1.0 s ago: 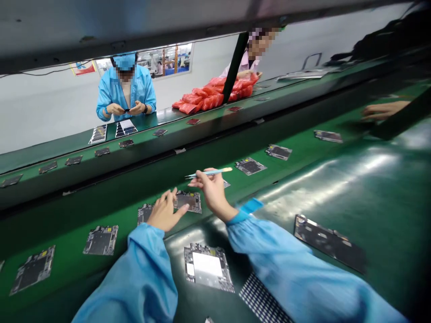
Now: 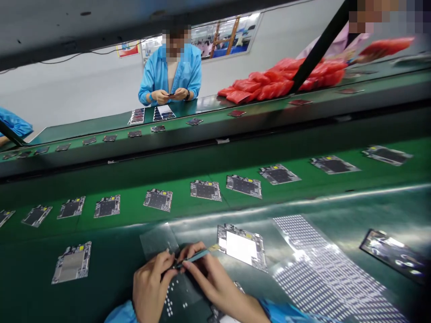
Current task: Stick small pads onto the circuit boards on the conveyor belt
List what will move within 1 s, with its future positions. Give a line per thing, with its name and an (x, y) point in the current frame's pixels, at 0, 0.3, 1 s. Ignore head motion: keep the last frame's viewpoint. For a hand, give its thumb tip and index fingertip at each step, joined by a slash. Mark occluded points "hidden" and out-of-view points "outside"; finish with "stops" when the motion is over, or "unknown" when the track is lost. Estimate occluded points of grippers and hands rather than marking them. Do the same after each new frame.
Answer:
left hand: (177, 271)/(175, 258) (174, 263)/(175, 258) (168, 266)/(172, 253)
right hand: (187, 258)/(186, 264) (186, 255)/(185, 259) (184, 250)/(187, 253)

